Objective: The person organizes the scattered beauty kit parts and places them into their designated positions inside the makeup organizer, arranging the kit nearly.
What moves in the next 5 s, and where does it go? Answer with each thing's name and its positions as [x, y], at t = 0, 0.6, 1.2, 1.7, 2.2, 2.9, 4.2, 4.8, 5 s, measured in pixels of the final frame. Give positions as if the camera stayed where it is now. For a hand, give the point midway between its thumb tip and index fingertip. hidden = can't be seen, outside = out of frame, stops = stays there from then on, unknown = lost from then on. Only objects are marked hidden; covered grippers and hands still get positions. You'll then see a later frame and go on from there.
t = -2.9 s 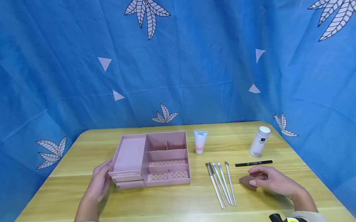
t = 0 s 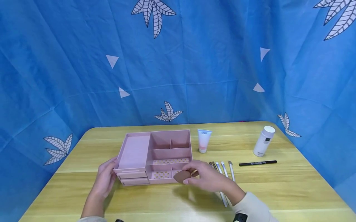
brown makeup sponge: [182, 176] [163, 170] stops
right hand: [184, 176] [164, 169] [162, 169] [161, 170] [162, 170] [167, 167] [228, 165] [234, 172] [233, 172]

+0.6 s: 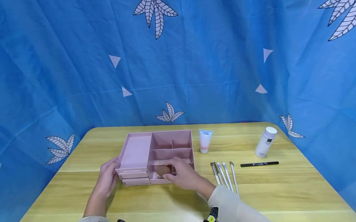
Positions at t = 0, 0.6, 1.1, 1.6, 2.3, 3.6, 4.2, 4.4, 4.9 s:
right hand: [164, 169] [163, 170] [162, 171] [163, 171] [168, 168] [229, 166] [235, 173] stops

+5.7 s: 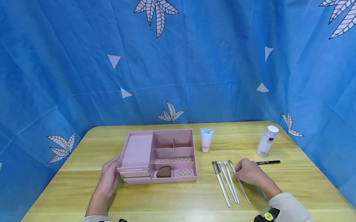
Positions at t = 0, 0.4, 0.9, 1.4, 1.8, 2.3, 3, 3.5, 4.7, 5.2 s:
white makeup brush with brown bristles: [240, 182] [241, 182] [236, 177] [223, 172] [200, 163] [167, 147] [136, 150] [132, 153] [129, 157] [130, 156]
right hand: [236, 173] [237, 173] [231, 167] [220, 163] [197, 155] [166, 139] [139, 141] [135, 148] [134, 146] [151, 138]

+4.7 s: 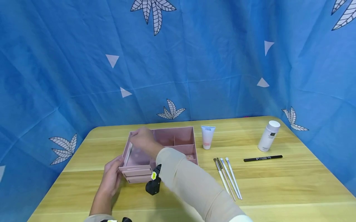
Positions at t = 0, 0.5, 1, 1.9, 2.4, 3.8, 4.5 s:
right hand: [134, 140] [150, 133] [173, 133] [207, 141] [220, 152] [231, 166] [230, 166]

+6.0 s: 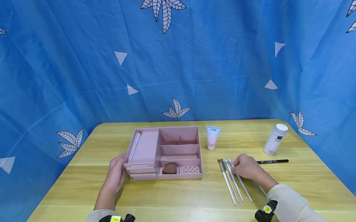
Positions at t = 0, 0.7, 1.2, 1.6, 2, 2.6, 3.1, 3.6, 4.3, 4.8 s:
white makeup brush with pale bristles: [240, 180] [238, 177] [228, 175] [221, 175] [205, 170] [180, 157] [160, 146] [144, 141] [138, 145] [138, 145]
right hand: [234, 169] [231, 164] [222, 163] [214, 161] [200, 157] [178, 145] [160, 135] [147, 130] [143, 135] [142, 136]

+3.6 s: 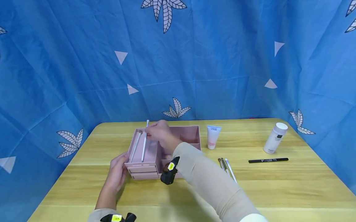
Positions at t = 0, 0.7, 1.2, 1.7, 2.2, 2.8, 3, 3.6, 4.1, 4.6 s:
white makeup brush with pale bristles: [145, 141] [139, 144] [138, 145] stops
right hand: [147, 130] [143, 135] [143, 135] [143, 137] [142, 137] [144, 135] [148, 134] [163, 133] [172, 133] [179, 137]

